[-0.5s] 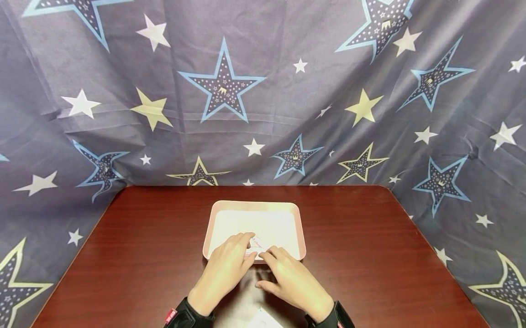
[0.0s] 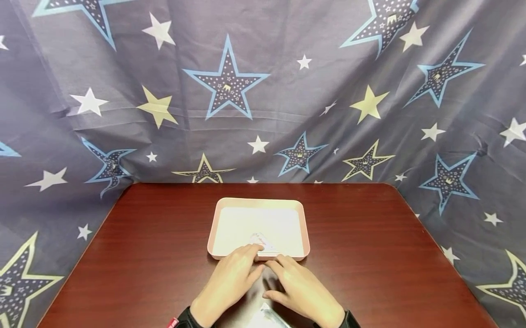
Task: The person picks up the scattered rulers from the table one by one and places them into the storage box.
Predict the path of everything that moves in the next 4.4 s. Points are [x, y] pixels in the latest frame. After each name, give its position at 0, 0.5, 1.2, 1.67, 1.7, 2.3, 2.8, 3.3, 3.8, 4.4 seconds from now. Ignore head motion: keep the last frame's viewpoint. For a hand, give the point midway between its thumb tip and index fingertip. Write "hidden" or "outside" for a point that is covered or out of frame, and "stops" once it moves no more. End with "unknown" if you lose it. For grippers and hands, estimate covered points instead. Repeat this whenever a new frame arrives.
clear triangular ruler: [266, 319] [266, 319] [266, 319] [263, 322] [263, 321] [265, 316] [265, 312] [266, 313] [266, 310] [266, 297]
left hand: [253, 256] [255, 275] [256, 288] [255, 298] [255, 299] [252, 302] [251, 300] [249, 297] [250, 295] [249, 286]
right hand: [255, 277] [257, 293] [262, 310] [261, 310] [261, 310] [259, 310] [257, 309] [257, 310] [258, 306] [257, 297]

